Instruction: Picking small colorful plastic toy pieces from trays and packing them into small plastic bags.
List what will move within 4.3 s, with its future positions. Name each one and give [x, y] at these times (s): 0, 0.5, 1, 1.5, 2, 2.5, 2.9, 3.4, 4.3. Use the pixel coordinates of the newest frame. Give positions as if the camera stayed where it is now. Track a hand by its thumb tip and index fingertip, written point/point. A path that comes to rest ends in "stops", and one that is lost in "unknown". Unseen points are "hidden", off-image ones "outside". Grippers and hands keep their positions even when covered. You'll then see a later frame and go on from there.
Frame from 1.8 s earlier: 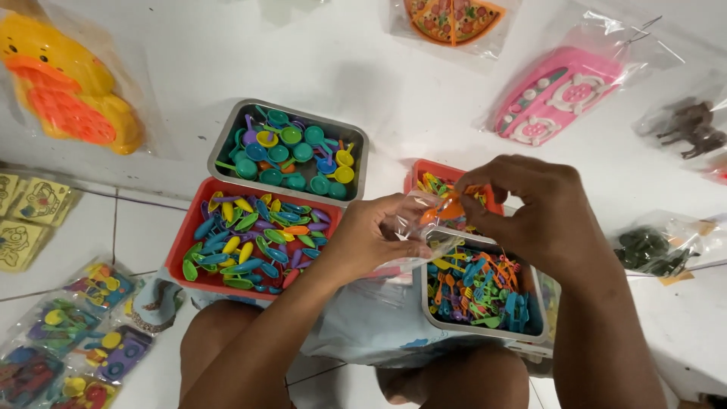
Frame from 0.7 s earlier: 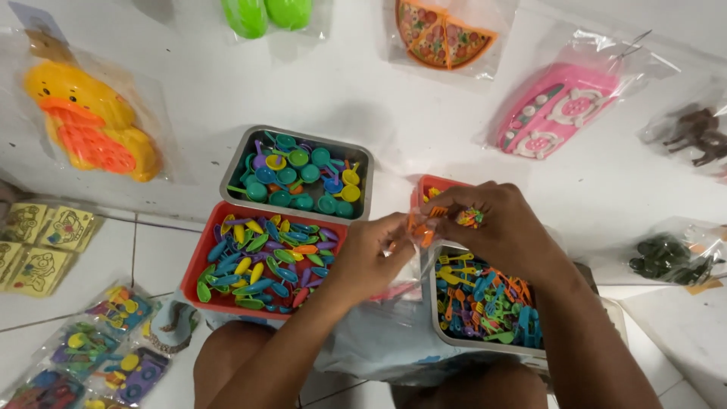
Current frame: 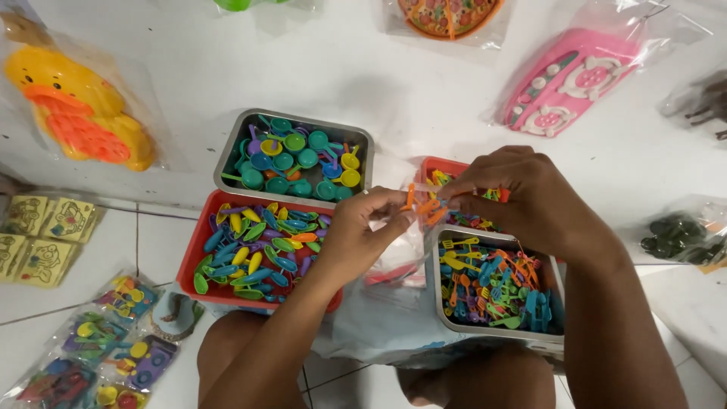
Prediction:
orange toy utensil set: [424, 206] [424, 212] [421, 200] [419, 198] [414, 201] [412, 196] [419, 212] [425, 228] [439, 231]
left hand: [409, 220]/[410, 207] [407, 221]/[412, 203] [406, 213]/[401, 195] [406, 218]/[402, 190] [419, 226]/[415, 202] [416, 216]/[407, 218] [420, 220]/[407, 227] [418, 240]/[416, 246] [416, 248]/[422, 236]
right hand: [454, 212]/[443, 195] [447, 203]/[445, 173] [453, 192]/[459, 180] [462, 187]/[459, 171] [465, 181]/[470, 170] [461, 223]/[468, 218] [441, 209]/[440, 185] [433, 221]/[427, 198] [458, 229]/[449, 190]

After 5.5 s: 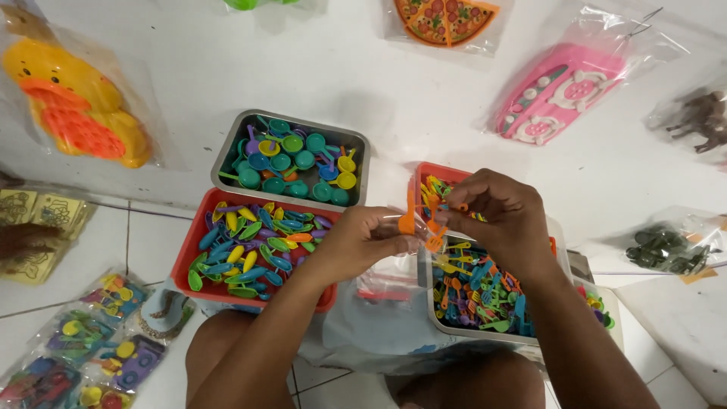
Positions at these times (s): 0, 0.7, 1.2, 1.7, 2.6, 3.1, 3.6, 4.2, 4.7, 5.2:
clear plastic bag with red toy stove: [395, 257] [394, 261] [392, 264] [392, 257] [394, 260] [393, 255] [389, 257] [387, 263] [386, 265] [388, 273]
orange toy utensil set: [424, 224] [417, 229] [458, 232] [459, 226] [440, 238] [420, 224] [421, 215] [428, 225] [413, 226] [415, 235]
left hand: [416, 246]/[422, 230] [412, 245]/[418, 226] [415, 252]/[423, 224] [416, 256]/[422, 216] [423, 252]/[422, 220] [411, 228]/[411, 219] [409, 229]/[409, 212] [406, 238]/[412, 215] [415, 245]/[414, 226] [410, 254]/[410, 242]
right hand: [440, 217]/[448, 200] [431, 225]/[423, 189] [444, 215]/[433, 199] [452, 210]/[451, 197] [439, 224]/[432, 214] [446, 227]/[436, 187] [451, 226]/[441, 192] [454, 237]/[432, 203] [422, 222]/[413, 198] [413, 221]/[403, 210]

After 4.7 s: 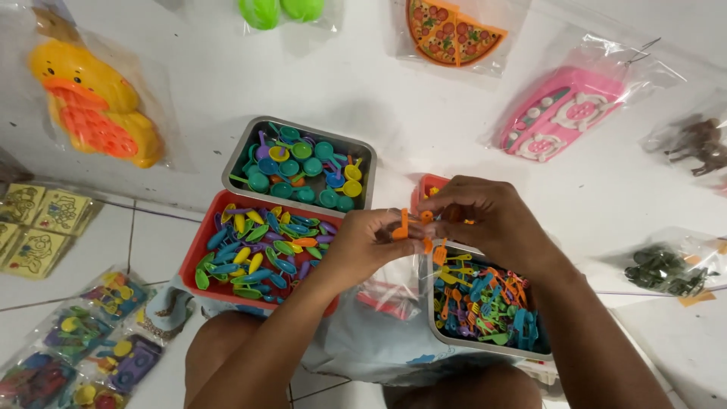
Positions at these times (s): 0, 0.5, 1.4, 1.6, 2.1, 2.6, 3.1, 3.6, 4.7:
clear plastic bag with red toy stove: [394, 270] [396, 278] [407, 266] [400, 274] [399, 245] [405, 250] [402, 249] [410, 250] [400, 255]
orange toy utensil set: [421, 234] [424, 243] [432, 231] [426, 238] [448, 223] [446, 232] [441, 231] [458, 224] [434, 237]
left hand: [423, 252]/[423, 234] [417, 261]/[417, 250] [422, 253]/[429, 223] [420, 245]/[425, 220] [416, 236]/[422, 209] [427, 241]/[429, 210] [424, 241]/[423, 222] [427, 255]/[432, 225] [427, 248]/[427, 221]
right hand: [431, 230]/[423, 206] [422, 229]/[413, 218] [437, 211]/[435, 199] [433, 219]/[426, 205] [458, 204]/[460, 190] [454, 209]/[450, 196] [461, 224]/[452, 200] [480, 207]/[475, 192] [446, 226]/[446, 213]

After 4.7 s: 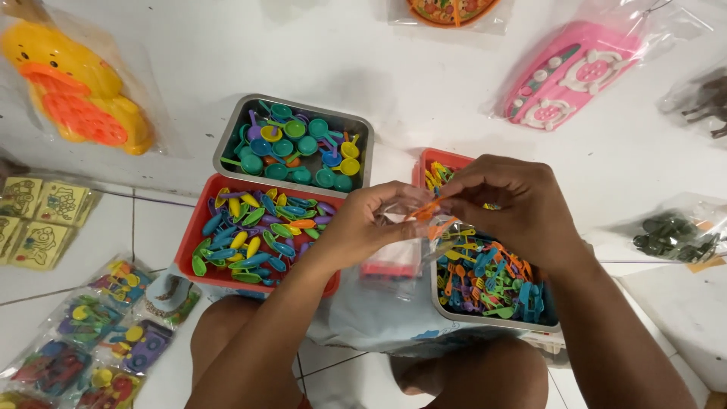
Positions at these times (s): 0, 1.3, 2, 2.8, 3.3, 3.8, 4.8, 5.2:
clear plastic bag with red toy stove: [398, 239] [419, 226] [445, 232] [425, 227] [423, 239] [416, 211] [458, 218] [463, 207]
orange toy utensil set: [433, 218] [442, 198] [469, 190] [457, 188] [420, 275] [412, 240] [433, 235] [439, 220]
left hand: [426, 230]/[425, 201] [435, 201]/[425, 176] [464, 193]/[452, 163] [449, 193]/[453, 169] [448, 177]/[457, 164] [445, 236]/[426, 122] [419, 247]/[411, 198] [412, 237]/[413, 214]
right hand: [446, 206]/[444, 192] [453, 203]/[461, 163] [473, 214]/[512, 147] [481, 196]/[483, 184] [463, 212]/[473, 175] [434, 231]/[429, 219] [442, 226]/[439, 215] [438, 229]/[439, 209]

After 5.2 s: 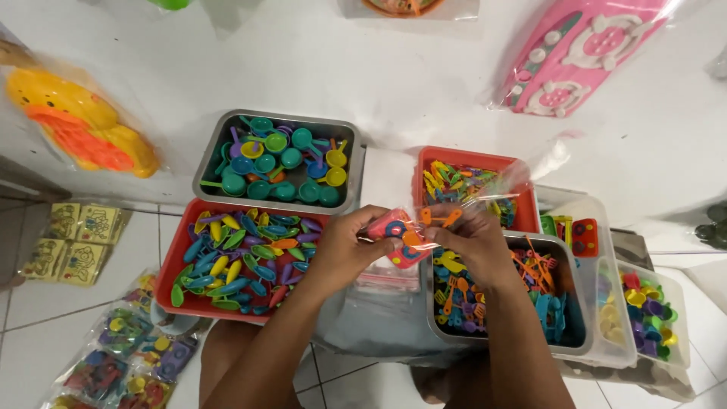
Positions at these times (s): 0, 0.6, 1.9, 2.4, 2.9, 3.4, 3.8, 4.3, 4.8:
clear plastic bag with red toy stove: [454, 208] [444, 208] [465, 185] [461, 190] [454, 197] [442, 206] [424, 219] [421, 238] [399, 239]
orange toy utensil set: [428, 225] [417, 226] [418, 216] [421, 217] [420, 232] [404, 251] hidden hidden hidden
left hand: [397, 247]/[397, 221] [405, 252]/[399, 218] [401, 269]/[397, 209] [369, 258]/[357, 201] [432, 282]/[416, 220] [394, 269]/[399, 241] [391, 254]/[405, 231] [385, 250]/[398, 230] [377, 236]/[387, 223]
right hand: [429, 234]/[431, 211] [426, 230]/[433, 240] [434, 220]/[439, 209] [439, 215]/[442, 205] [435, 224]/[440, 215] [426, 248]/[429, 231] [426, 254]/[424, 237] [422, 249]/[425, 239] [406, 248]/[409, 240]

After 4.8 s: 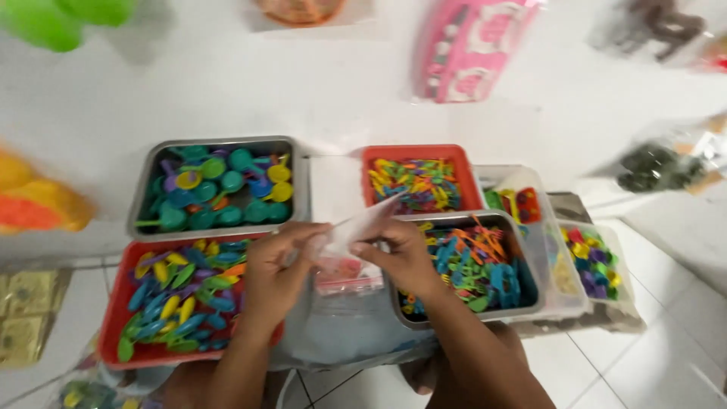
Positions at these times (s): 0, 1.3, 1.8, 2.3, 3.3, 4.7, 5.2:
clear plastic bag with red toy stove: [346, 244] [329, 218] [310, 219] [300, 220] [323, 232] [345, 249] [347, 245]
orange toy utensil set: hidden [345, 259] hidden hidden [325, 270] [329, 284] hidden
small red toy cup: hidden [577, 230] [577, 230] [578, 220] [393, 223] [375, 228] [366, 217]
left hand: [322, 245]/[330, 231] [306, 216]/[307, 203] unknown
right hand: [357, 251]/[358, 243] [471, 234]/[474, 217] [603, 266]/[608, 259] [560, 227]/[567, 226] [400, 220]/[395, 227] [395, 246]/[399, 214] [384, 233]/[392, 208]

